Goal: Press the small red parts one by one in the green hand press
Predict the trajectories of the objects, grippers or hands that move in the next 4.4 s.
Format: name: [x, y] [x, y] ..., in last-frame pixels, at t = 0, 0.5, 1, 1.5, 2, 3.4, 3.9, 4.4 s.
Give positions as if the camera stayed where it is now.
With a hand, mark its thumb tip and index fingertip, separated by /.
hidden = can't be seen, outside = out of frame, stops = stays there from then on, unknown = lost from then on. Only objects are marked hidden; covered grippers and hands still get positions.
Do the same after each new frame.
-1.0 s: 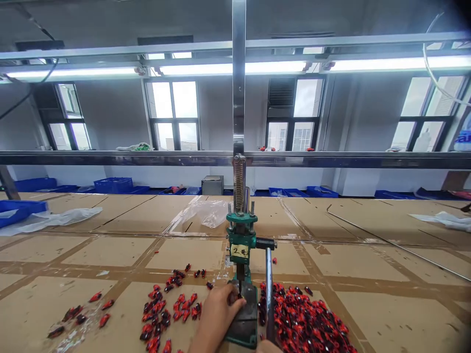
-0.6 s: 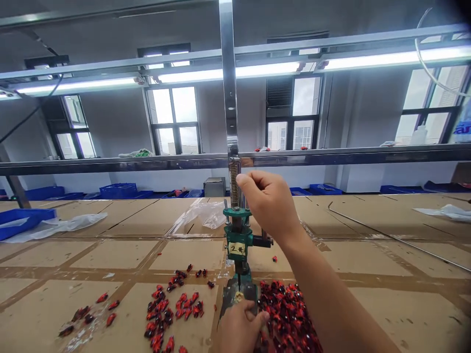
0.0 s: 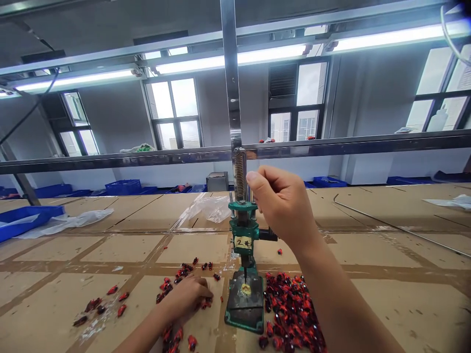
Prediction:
small red and black part: hidden hidden hidden hidden [221, 267] [244, 293] hidden hidden
left hand: [201, 299]/[211, 303] [201, 296]/[209, 300] [218, 278]/[222, 276] [206, 284]/[210, 278] [220, 271]/[224, 269] [245, 294]/[245, 286] [255, 303]/[252, 300] [192, 308]/[199, 314]

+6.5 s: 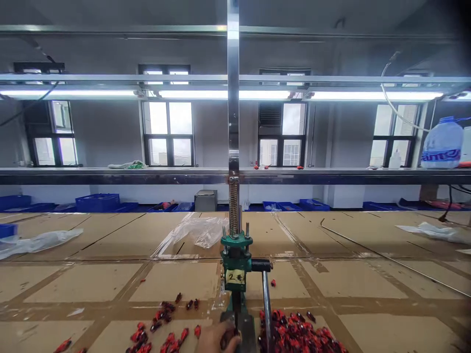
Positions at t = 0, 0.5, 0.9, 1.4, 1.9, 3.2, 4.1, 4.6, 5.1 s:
metal press lever with red knob: hidden [272, 242] [274, 241] [277, 241] [276, 241] hidden [291, 290] [279, 250] [279, 245]
small red and black part: hidden hidden hidden [206, 328] [234, 332] [235, 333] hidden hidden hidden

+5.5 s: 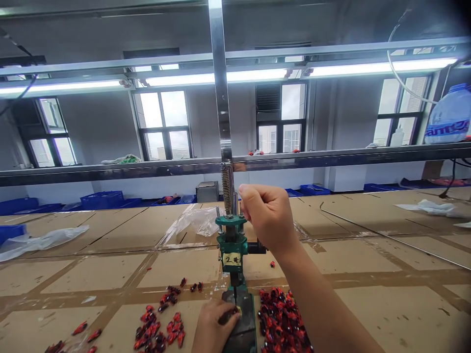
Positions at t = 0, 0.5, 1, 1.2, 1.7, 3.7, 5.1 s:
metal press lever with red knob: [261, 226] [253, 293] [253, 226] [255, 222] [256, 223] [250, 242] [252, 226]
left hand: [237, 310]/[237, 308] [237, 314]/[235, 310] [249, 327]/[243, 326] [196, 324]/[192, 324] [173, 347]/[182, 347] [235, 315]/[232, 322] [240, 311]/[236, 308]
right hand: [243, 186]/[253, 220] [220, 343]/[234, 343] [239, 180]/[251, 207] [241, 167]/[248, 191] [243, 168]/[248, 194] [235, 217]/[252, 255] [241, 170]/[248, 197]

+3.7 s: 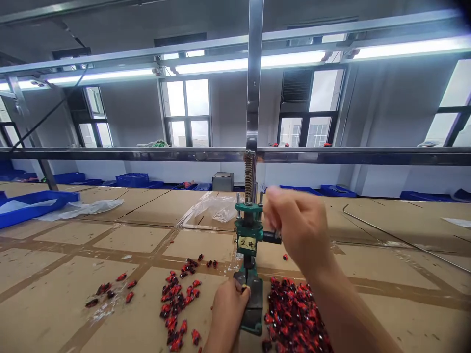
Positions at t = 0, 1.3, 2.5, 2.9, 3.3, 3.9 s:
metal press lever with red knob: [280, 224] [280, 211] [288, 244] [285, 212] [274, 216] [273, 213]
left hand: [246, 293]/[244, 298] [253, 290]/[248, 288] [252, 300]/[250, 309] [204, 271]/[192, 284] [215, 283]/[217, 277] [246, 295]/[245, 287]
right hand: [267, 199]/[281, 236] [272, 156]/[277, 184] [258, 213]/[274, 250] [269, 163]/[274, 194] stops

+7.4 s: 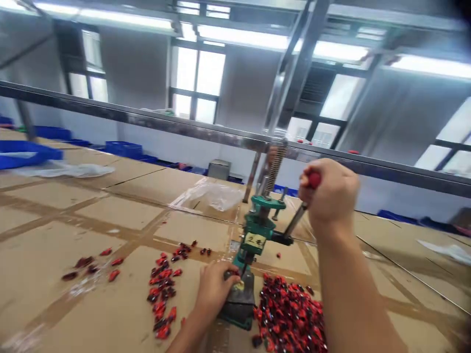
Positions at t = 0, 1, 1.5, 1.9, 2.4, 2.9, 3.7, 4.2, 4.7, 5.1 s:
metal press lever with red knob: [299, 214] [318, 214] [308, 252] [300, 281] [344, 228] [348, 223] [343, 220] [346, 234] [350, 251] [334, 225]
small red and black part: [236, 274] [240, 279] [239, 286] hidden hidden hidden hidden hidden hidden hidden
left hand: [235, 274]/[238, 271] [244, 281]/[243, 279] [241, 287]/[241, 284] [240, 288]/[239, 288] [189, 297]/[197, 291] [213, 283]/[216, 280] [241, 284]/[240, 280] [237, 288]/[239, 281] [247, 300]/[241, 303] [199, 311]/[203, 304]

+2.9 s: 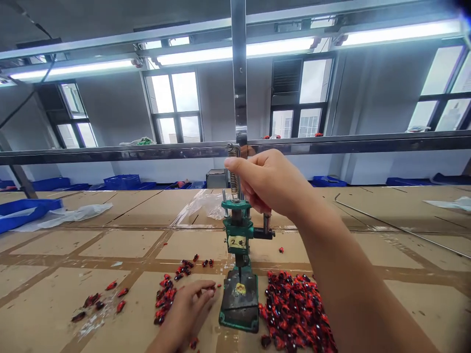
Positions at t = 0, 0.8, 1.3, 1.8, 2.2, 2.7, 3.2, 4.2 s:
metal press lever with red knob: [266, 212] [263, 210] [261, 222] [259, 235] [260, 215] [258, 213] [254, 212] [246, 277]
left hand: [212, 291]/[217, 287] [241, 286]/[241, 283] [239, 291]/[240, 284] [248, 301]/[244, 304] [202, 320]/[206, 313] [190, 325]/[199, 322] [245, 289]/[242, 283] [244, 292]/[239, 288]

